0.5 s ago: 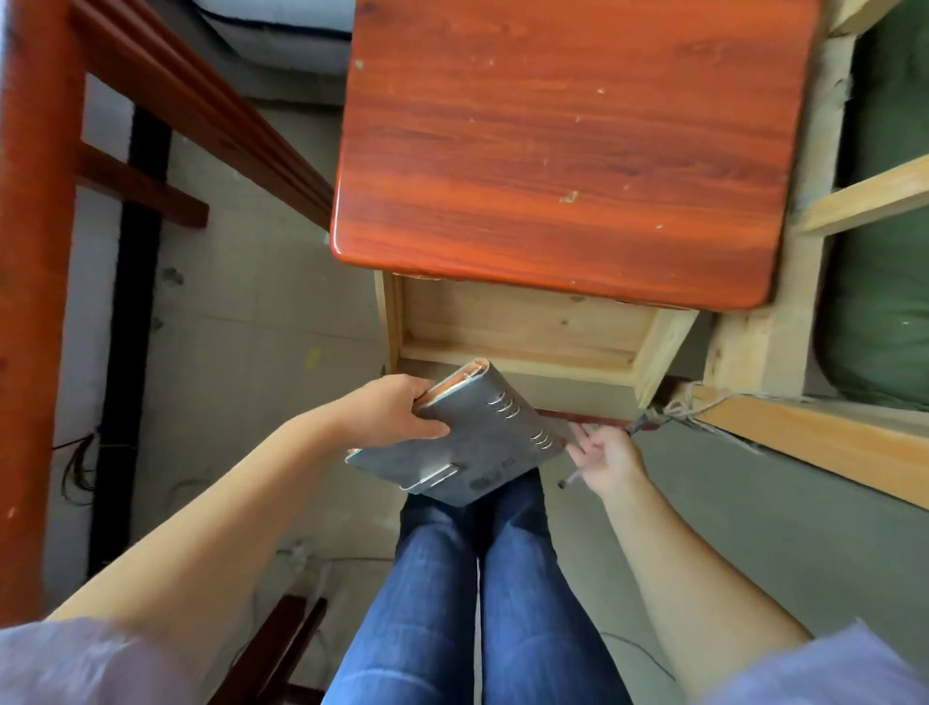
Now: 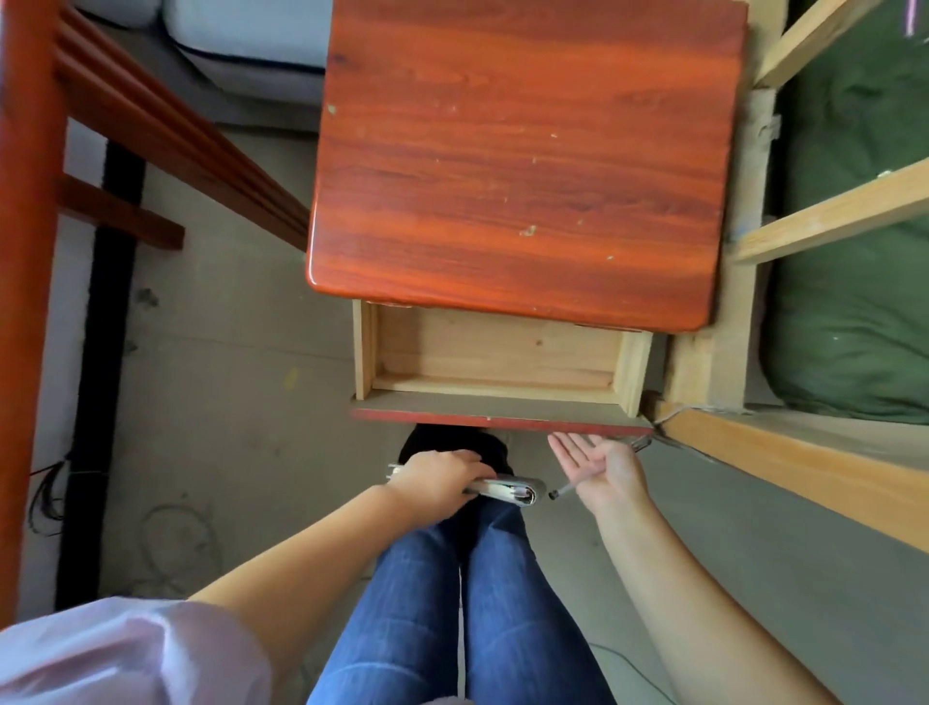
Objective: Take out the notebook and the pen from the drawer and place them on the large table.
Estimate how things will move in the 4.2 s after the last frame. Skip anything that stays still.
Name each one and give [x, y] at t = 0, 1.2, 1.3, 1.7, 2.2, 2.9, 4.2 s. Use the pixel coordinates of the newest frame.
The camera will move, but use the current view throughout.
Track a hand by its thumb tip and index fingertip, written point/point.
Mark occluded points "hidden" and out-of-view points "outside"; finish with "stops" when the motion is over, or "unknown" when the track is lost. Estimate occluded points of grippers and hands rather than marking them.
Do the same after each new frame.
gray ring-binder notebook: [472, 486] [493, 375] [476, 398] [129, 385] hidden outside outside
black and gray pen: [599, 468] [620, 359] [641, 345] [458, 245] outside outside outside
left hand: [475, 485]/[496, 469] [479, 383]/[485, 375] [456, 390]/[452, 387] outside/[34, 372] unknown
right hand: [581, 469]/[591, 444] [607, 349]/[591, 330] [625, 335]/[602, 307] [393, 234]/[349, 203] outside outside outside

